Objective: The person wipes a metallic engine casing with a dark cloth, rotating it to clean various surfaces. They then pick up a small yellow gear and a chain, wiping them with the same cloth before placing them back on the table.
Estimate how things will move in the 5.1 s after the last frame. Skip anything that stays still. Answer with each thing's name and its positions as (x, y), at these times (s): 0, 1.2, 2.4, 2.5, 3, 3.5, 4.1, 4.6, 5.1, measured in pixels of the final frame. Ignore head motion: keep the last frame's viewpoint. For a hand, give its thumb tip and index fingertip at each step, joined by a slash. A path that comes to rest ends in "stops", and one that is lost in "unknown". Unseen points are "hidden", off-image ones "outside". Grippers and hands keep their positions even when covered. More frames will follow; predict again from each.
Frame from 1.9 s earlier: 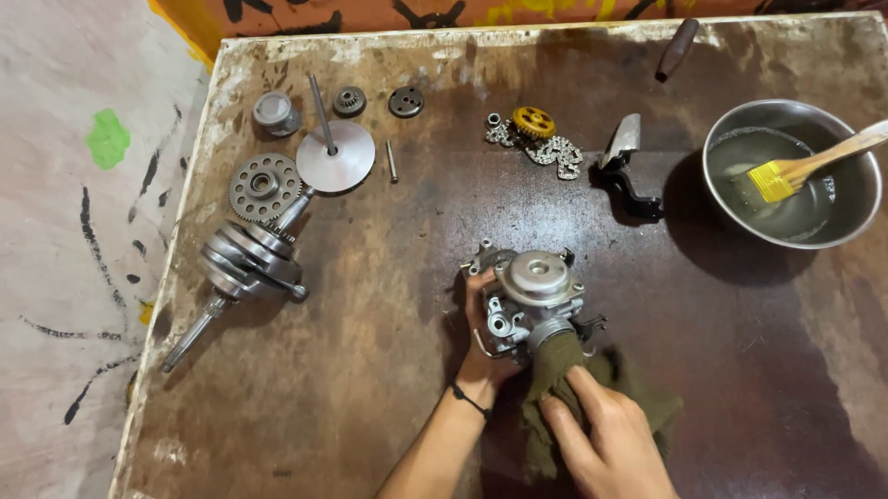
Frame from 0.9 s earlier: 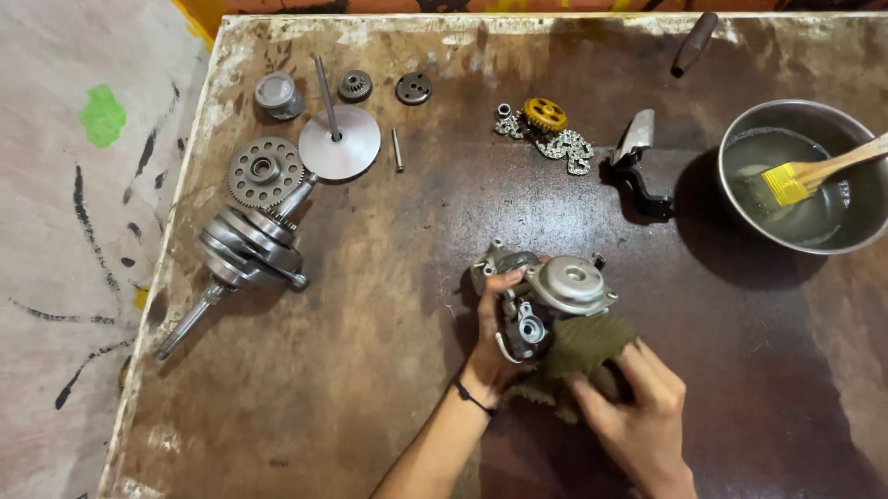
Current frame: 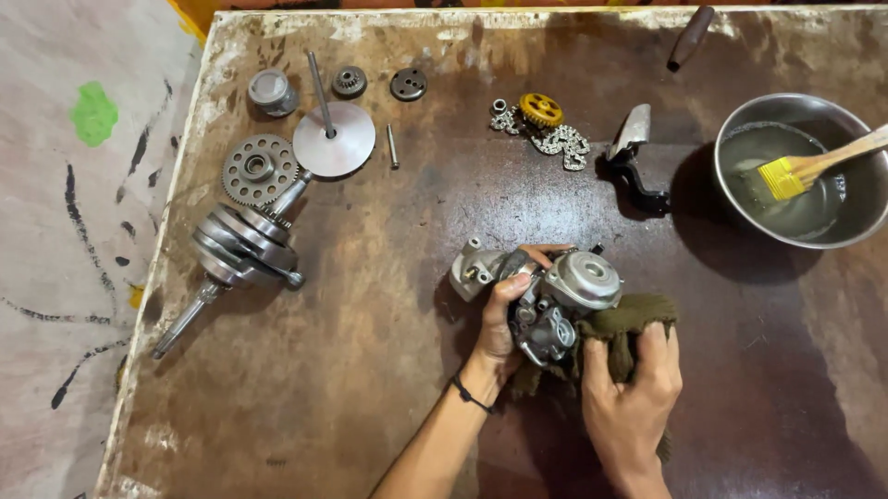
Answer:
silver metal carburetor: (542, 297) (539, 299) (543, 303) (545, 301) (543, 307) (525, 308) (529, 310) (529, 316) (541, 312)
dark olive cloth: (617, 344) (605, 346) (593, 351) (590, 352) (599, 353) (600, 339) (603, 345) (608, 358) (619, 350)
left hand: (521, 279)/(548, 270) (506, 266)/(541, 262) (496, 257)/(548, 242) (485, 265)/(536, 250) (436, 347)/(481, 335) (471, 282)/(532, 270) (491, 268)/(562, 261) (492, 269)/(559, 263) (510, 278)/(586, 275)
right hand: (596, 336)/(621, 318) (609, 343)/(618, 324) (605, 337)/(623, 311) (608, 333)/(614, 311) (644, 313)/(623, 302) (586, 329)/(595, 317) (588, 332)/(600, 315) (630, 352)/(620, 326) (625, 377)/(639, 353)

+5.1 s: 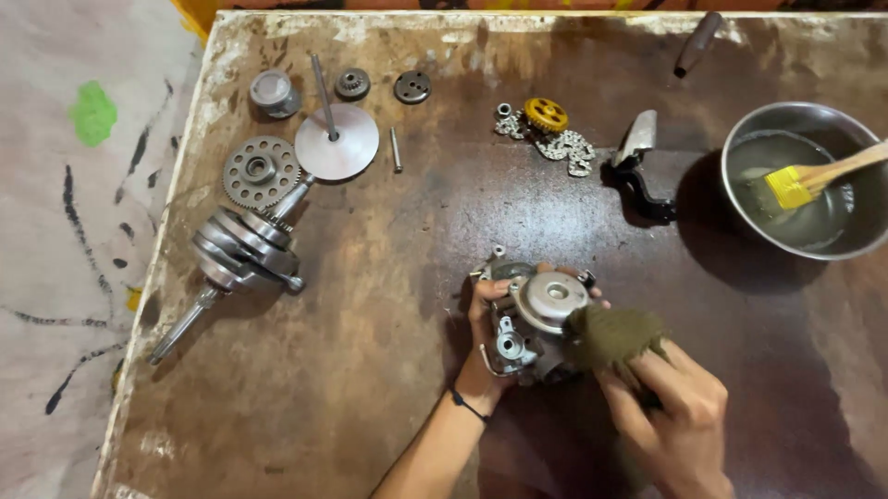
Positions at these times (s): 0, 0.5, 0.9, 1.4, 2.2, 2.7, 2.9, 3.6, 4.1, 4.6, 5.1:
silver metal carburetor: (536, 316) (531, 318) (567, 329) (557, 342) (529, 341) (520, 339) (524, 339) (537, 346) (511, 338) stops
dark olive cloth: (613, 353) (620, 340) (648, 393) (606, 380) (586, 394) (578, 381) (590, 390) (602, 386) (576, 388) (576, 387) (567, 370)
left hand: (505, 282)/(580, 278) (510, 298)/(564, 297) (559, 326)/(581, 312) (578, 359)/(566, 321) (550, 352)/(536, 317) (546, 354)/(535, 319) (547, 354)/(536, 318) (560, 359)/(546, 324) (531, 353)/(521, 319) stops
right hand: (620, 380)/(633, 356) (609, 353)/(616, 334) (651, 395)/(657, 380) (636, 358)/(636, 372) (621, 368)/(628, 374) (600, 378)/(607, 382) (600, 397)/(612, 392) (624, 360)/(627, 357) (604, 362)/(616, 378) (590, 370)/(605, 370) (567, 311)/(578, 303)

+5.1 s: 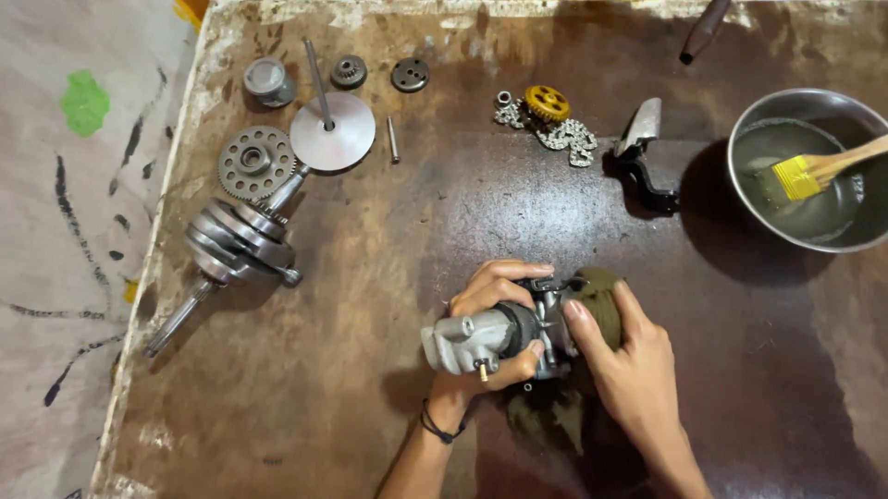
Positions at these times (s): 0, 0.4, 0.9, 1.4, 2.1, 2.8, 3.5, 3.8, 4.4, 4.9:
dark olive cloth: (576, 367) (594, 389) (593, 392) (599, 391) (593, 387) (592, 389) (587, 382) (592, 375) (612, 382) (608, 363)
right hand: (577, 306)/(589, 298) (612, 325)/(610, 295) (609, 317)/(604, 289) (590, 339)/(592, 290) (584, 325)/(578, 283) (586, 326)/(592, 286) (575, 343)/(604, 283) (635, 336)/(638, 293) (609, 381)/(625, 368) (601, 388)/(609, 336)

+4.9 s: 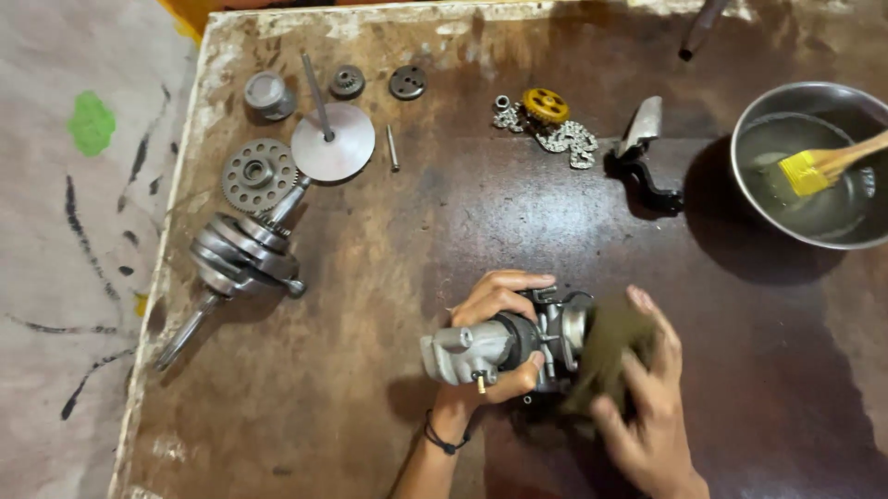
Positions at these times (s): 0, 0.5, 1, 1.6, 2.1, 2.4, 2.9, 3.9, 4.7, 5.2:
dark olive cloth: (599, 367) (598, 377) (598, 374) (606, 379) (593, 398) (594, 394) (599, 382) (593, 396) (593, 392) (592, 410)
right hand: (593, 393)/(601, 340) (610, 402)/(608, 339) (595, 423)/(596, 337) (594, 394)/(602, 347) (628, 395)/(612, 363) (631, 402)/(613, 369) (637, 362)/(632, 328) (627, 396)/(606, 363) (628, 399)/(612, 382) (604, 436)/(588, 401)

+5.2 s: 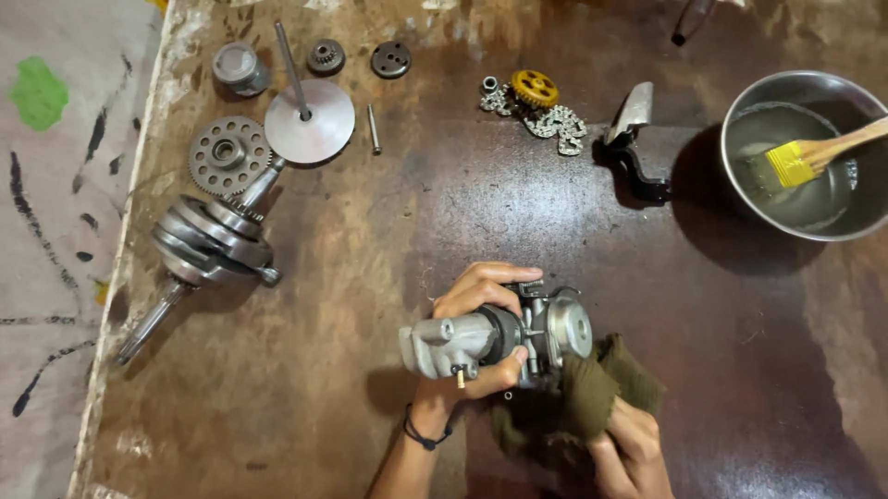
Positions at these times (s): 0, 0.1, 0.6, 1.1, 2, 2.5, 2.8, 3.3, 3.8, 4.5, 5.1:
silver metal carburetor: (499, 338) (501, 337) (499, 339) (501, 343) (567, 369) (597, 345) (590, 290) (525, 248) (510, 249) (485, 316) (456, 362)
dark olive cloth: (583, 399) (583, 395) (573, 411) (569, 414) (596, 400) (575, 419) (576, 403) (558, 392) (560, 394) (600, 400) (584, 414)
left hand: (522, 356)/(514, 316) (520, 355)/(514, 316) (517, 359)/(512, 318) (521, 361)/(514, 322) (603, 399)/(581, 338) (635, 371)/(604, 309) (638, 301)/(611, 235) (547, 218)/(557, 222) (522, 215)/(547, 219) (467, 259)/(502, 228) (411, 297)/(459, 289)
right hand: (594, 425)/(579, 390) (589, 420)/(575, 389) (611, 436)/(603, 411) (597, 436)/(596, 414) (602, 413)/(613, 395) (598, 401)/(612, 365) (612, 384)/(625, 367) (568, 361)/(575, 349) (568, 341)/(558, 317) (551, 418)/(552, 366) (588, 461)/(589, 441)

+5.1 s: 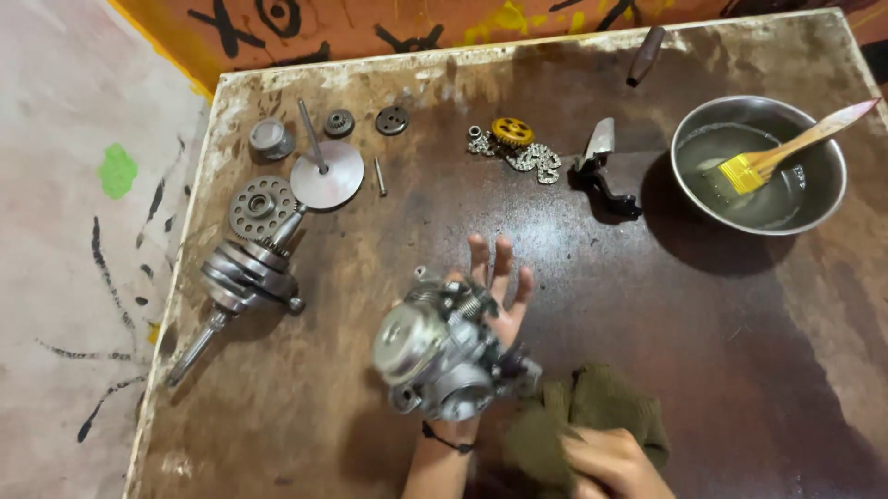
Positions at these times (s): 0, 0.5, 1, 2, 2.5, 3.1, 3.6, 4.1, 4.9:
silver metal carburetor: (447, 348) (506, 396) (564, 411) (528, 305) (513, 316) (516, 310) (505, 306) (517, 309) (519, 347)
dark olive cloth: (583, 420) hidden hidden (579, 335) (585, 375) (565, 340) (592, 359) (544, 348) (575, 369)
left hand: (408, 295)/(446, 285) (479, 353)/(574, 308) (593, 392)/(642, 372) (556, 304)/(542, 281) (516, 316)/(498, 307) (519, 316)/(504, 305) (508, 303)/(487, 276) (520, 324)/(514, 285) (533, 354)/(536, 318)

